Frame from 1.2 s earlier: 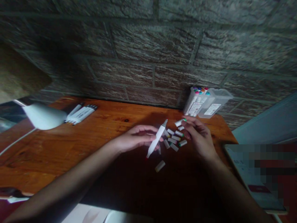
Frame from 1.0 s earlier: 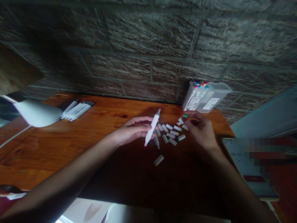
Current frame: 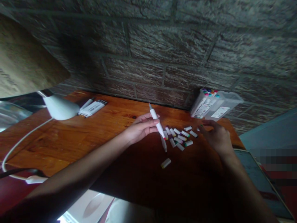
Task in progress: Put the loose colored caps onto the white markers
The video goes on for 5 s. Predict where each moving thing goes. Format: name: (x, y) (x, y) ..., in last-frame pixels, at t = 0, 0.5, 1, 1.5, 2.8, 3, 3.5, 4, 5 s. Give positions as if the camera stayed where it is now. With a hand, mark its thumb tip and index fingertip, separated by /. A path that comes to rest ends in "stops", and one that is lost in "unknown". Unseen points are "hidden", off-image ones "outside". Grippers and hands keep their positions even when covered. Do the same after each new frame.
white marker with red tip: (157, 122) (158, 122) (156, 124) (159, 126) (164, 128) (167, 130) (207, 120) (206, 124) (202, 143)
white cap with pink rim: hidden hidden hidden hidden hidden hidden hidden (171, 146) (166, 132)
left hand: (159, 123)/(159, 117) (159, 120)/(160, 117) (161, 122)/(158, 121) (164, 128)/(162, 126) (169, 132)/(169, 127) (172, 133)/(170, 128) (169, 145)/(175, 147) (171, 148)/(177, 147) (166, 137)/(171, 131)
right hand: (200, 126)/(202, 123) (200, 128)/(199, 126) (187, 131)/(183, 130) (176, 142)/(173, 141) (173, 137)/(175, 137) (169, 140)/(180, 142) (211, 121)/(198, 118) (217, 117)/(202, 120) (180, 136)/(180, 134)

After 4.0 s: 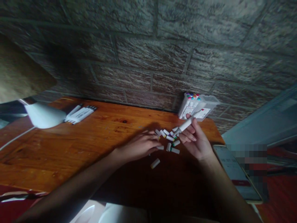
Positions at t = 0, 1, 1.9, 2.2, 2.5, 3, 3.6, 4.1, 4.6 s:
white marker with red tip: (187, 125) (184, 141) (184, 141) (183, 143) (178, 146) (186, 134) (187, 134) (184, 134) (177, 137)
white cap with pink rim: (160, 147) (154, 134) (152, 133) (152, 134) (154, 137) (153, 133) (154, 133) (155, 135) (156, 139)
left hand: (160, 149)/(165, 147) (154, 139)/(158, 133) (153, 137)/(156, 132) (153, 137)/(157, 133) (155, 139)/(158, 135) (154, 137)/(156, 133) (155, 138)/(158, 132) (155, 141)/(160, 133) (158, 143)/(162, 138)
right hand: (194, 118)/(184, 121) (165, 136)/(165, 134) (166, 136)/(165, 133) (165, 137)/(164, 134) (162, 140)/(160, 138) (174, 128)/(174, 126) (174, 128)/(172, 130) (174, 127)/(171, 132) (166, 131)/(167, 137)

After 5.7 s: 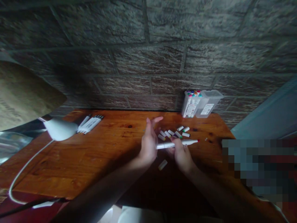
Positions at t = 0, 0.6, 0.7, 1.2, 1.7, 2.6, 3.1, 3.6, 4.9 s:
white marker with red tip: (179, 144) (171, 129) (156, 112) (144, 108) (168, 131) (172, 142) (176, 150) (173, 136) (167, 129)
white cap with pink rim: (161, 146) (155, 133) (144, 122) (144, 123) (148, 130) (156, 143) (163, 150) (161, 139) (153, 133)
white cap with pink rim: hidden hidden (166, 132) (161, 131) (188, 121) (189, 140) (187, 149) (185, 134) (182, 126)
left hand: (148, 119)/(163, 119) (158, 134)/(161, 131) (150, 124)/(151, 123) (144, 120)/(147, 119) (158, 136)/(161, 141) (164, 146)/(166, 148) (169, 155)/(171, 155) (163, 142)/(167, 135) (159, 135)/(161, 130)
right hand: (170, 137)/(173, 150) (167, 132)/(168, 140) (166, 133)/(167, 135) (161, 131)/(161, 129) (191, 122)/(191, 117) (187, 123)/(185, 136) (187, 121)/(191, 140) (186, 122)/(183, 132) (188, 122)/(182, 123)

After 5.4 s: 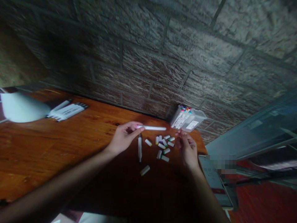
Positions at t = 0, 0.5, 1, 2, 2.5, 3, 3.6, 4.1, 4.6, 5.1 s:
white marker with red tip: (152, 128) (161, 135) (195, 109) hidden hidden hidden hidden hidden hidden hidden
white cap with pink rim: (141, 127) (144, 131) (180, 109) hidden hidden hidden hidden hidden hidden hidden
white cap with pink rim: (162, 129) (175, 139) (211, 109) hidden hidden hidden hidden hidden hidden hidden
right hand: (182, 132)/(177, 132) (179, 132)/(175, 135) (214, 105)/(211, 111) (186, 123)/(182, 128) (181, 136)/(174, 134) (179, 139)/(176, 137) (173, 136)/(170, 136) (168, 139)/(166, 139) (170, 138)/(168, 137) (170, 138)/(168, 137)

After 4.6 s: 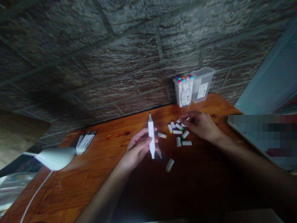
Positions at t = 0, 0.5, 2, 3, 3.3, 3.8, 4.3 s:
white marker with dark tip: (151, 136) (155, 138) (156, 137) (159, 140) (162, 143) (161, 139) (161, 139)
left hand: (152, 140)/(156, 130) (156, 143)/(159, 133) (158, 141)/(160, 133) (160, 142)/(163, 134) (162, 145)/(165, 137) (162, 143)/(164, 136) (162, 142)/(164, 136)
right hand: (182, 120)/(180, 120) (181, 120)/(180, 120) (181, 122)/(179, 123) (185, 118)/(184, 118) (186, 117)/(185, 115) (184, 120)/(183, 120) (184, 121)/(182, 121)

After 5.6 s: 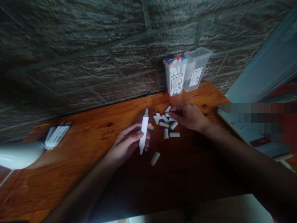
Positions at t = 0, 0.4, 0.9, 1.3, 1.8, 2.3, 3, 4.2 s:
white marker with dark tip: (144, 131) (144, 131) (147, 132) (149, 136) (150, 137) (152, 138) (156, 139) (197, 198)
left hand: (145, 133)/(150, 127) (145, 133)/(150, 127) (148, 135)/(151, 129) (151, 138)/(153, 131) (152, 139)/(154, 132) (154, 143)/(156, 137) (157, 148)/(159, 138) (175, 178)/(183, 172)
right hand: (170, 114)/(169, 115) (170, 114)/(169, 116) (170, 114)/(170, 116) (169, 116)/(169, 118) (169, 116)/(169, 118) (169, 117)/(170, 119) (168, 119)/(171, 121) (168, 115)/(169, 117)

